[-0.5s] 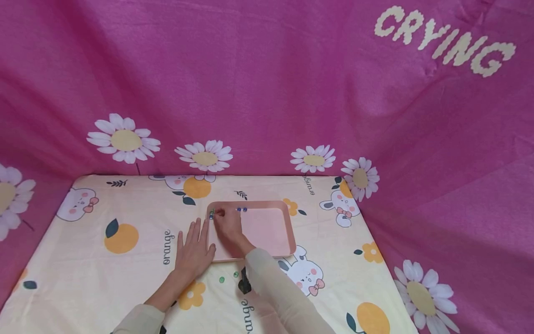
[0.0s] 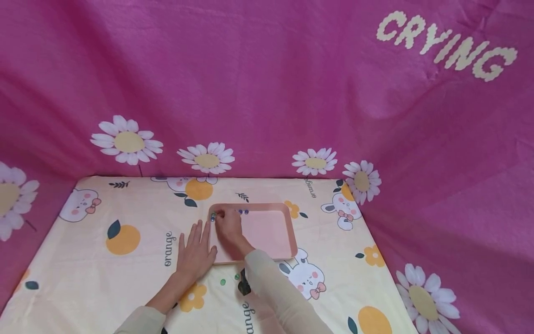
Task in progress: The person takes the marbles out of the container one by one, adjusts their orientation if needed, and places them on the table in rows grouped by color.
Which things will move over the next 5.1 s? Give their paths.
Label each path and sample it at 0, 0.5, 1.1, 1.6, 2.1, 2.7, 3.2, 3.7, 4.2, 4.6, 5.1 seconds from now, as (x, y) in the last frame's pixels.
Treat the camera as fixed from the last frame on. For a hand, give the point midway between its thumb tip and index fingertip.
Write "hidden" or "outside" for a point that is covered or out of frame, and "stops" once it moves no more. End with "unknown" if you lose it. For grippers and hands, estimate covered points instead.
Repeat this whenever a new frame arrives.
green glass marble: (216, 213) (216, 214) (215, 215) (214, 215) (216, 214) (230, 209) (246, 215) (254, 240) (261, 265) (262, 268) (262, 270)
right hand: (221, 210) (220, 210) (219, 210) (217, 210) (221, 209) (234, 207) (250, 210) (258, 237) (264, 262) (265, 265) (265, 267)

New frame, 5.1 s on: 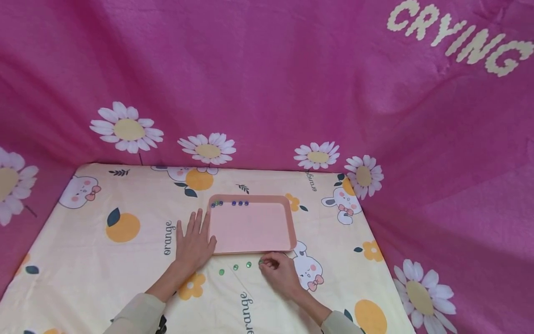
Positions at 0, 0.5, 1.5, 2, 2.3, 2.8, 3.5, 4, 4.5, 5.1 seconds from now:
right hand: (264, 259) (264, 261) (260, 238) (240, 217) (230, 209) (224, 207) (223, 202) stops

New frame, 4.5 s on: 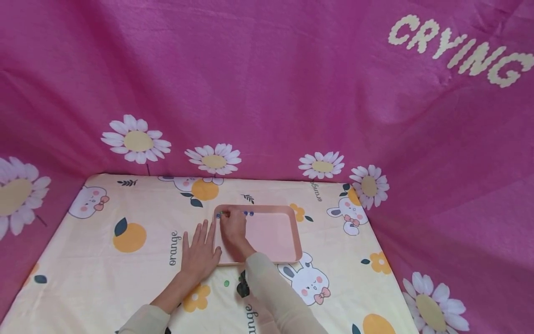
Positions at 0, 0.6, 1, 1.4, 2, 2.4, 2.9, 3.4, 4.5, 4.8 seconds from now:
green glass marble: (222, 214) (222, 215) (222, 214) (224, 215) (225, 216) (228, 217) (238, 217) (253, 222) (280, 265) (278, 268)
right hand: (228, 210) (228, 210) (228, 211) (230, 214) (231, 217) (233, 218) (243, 214) (257, 221) (283, 263) (281, 267)

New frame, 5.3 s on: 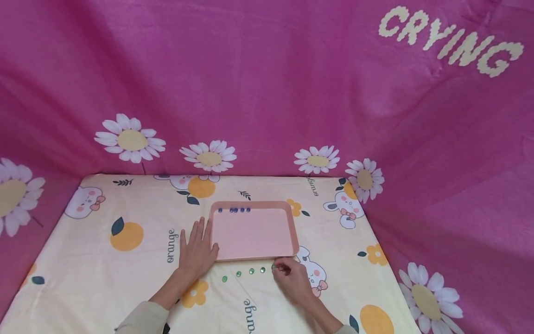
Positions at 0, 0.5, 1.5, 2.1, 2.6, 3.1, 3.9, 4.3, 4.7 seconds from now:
blue glass marble: (249, 210) (249, 210) (249, 210) (249, 210) (249, 210) (248, 210) (248, 210) (253, 207) (260, 220)
right hand: (276, 264) (275, 264) (268, 232) (257, 209) (252, 209) (251, 208) (254, 206) (257, 204) (264, 216)

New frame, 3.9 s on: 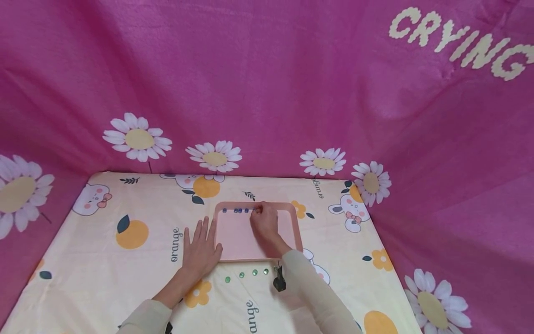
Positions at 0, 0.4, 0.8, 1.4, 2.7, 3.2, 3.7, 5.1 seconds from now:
blue glass marble: (253, 211) (258, 208) (265, 221) (274, 254) (232, 290) (229, 292) (228, 293) (231, 288)
right hand: (259, 207) (262, 205) (269, 217) (276, 251) (237, 286) (233, 288) (233, 288) (248, 219)

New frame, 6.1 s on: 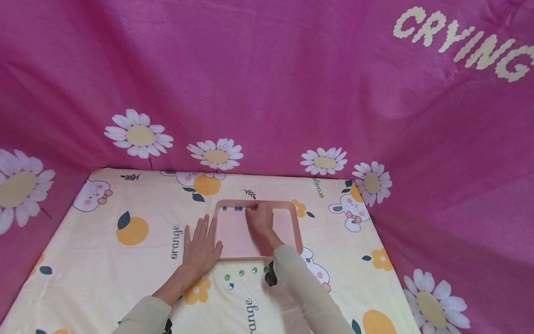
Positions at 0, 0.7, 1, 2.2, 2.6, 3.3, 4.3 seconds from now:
blue glass marble: (248, 209) (249, 208) (246, 209) (243, 275) (243, 279) stops
right hand: (252, 208) (254, 207) (251, 209) (247, 273) (246, 276) (244, 277) (245, 264)

